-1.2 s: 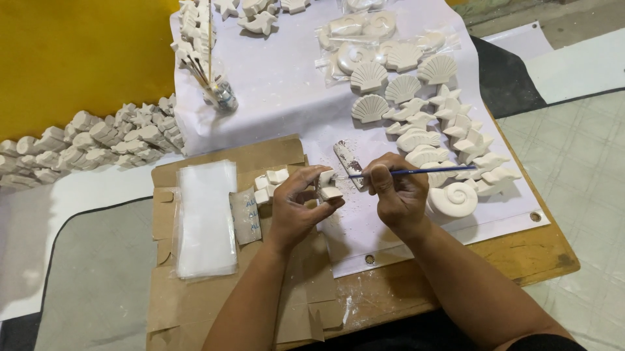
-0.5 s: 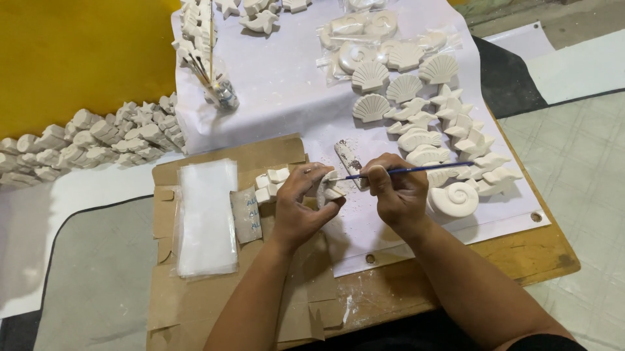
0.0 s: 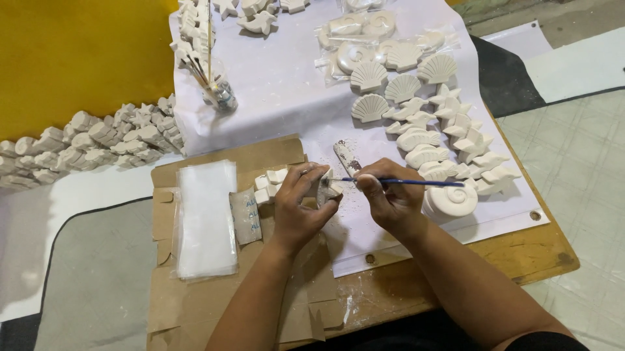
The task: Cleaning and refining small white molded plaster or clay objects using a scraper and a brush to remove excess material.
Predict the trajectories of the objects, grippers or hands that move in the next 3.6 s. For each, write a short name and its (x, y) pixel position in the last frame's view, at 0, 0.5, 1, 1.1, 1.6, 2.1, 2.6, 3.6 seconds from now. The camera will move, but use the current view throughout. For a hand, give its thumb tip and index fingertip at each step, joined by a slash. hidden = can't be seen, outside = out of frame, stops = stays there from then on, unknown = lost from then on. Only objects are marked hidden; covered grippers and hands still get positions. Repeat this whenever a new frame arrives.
small white plaster shell piece: (328, 186) (328, 184) (322, 180) (321, 179) (321, 175) (320, 177) stops
blue-handled thin paintbrush: (395, 181) (391, 183) (404, 175) (401, 180) (409, 184) (398, 191) (398, 193) (392, 192)
left hand: (339, 195)/(325, 168) (339, 193)/(323, 165) (336, 191)/(319, 165) (336, 190)/(319, 163) (328, 188)/(318, 164) (317, 175)/(319, 159) (319, 175)/(321, 162) (314, 178)/(322, 164)
right hand: (362, 173)/(357, 182) (352, 181)/(349, 191) (375, 171)/(369, 186) (370, 171)/(364, 185) (379, 174)/(365, 181) (364, 182)/(355, 185) (365, 186)/(356, 190) (357, 188)/(353, 185)

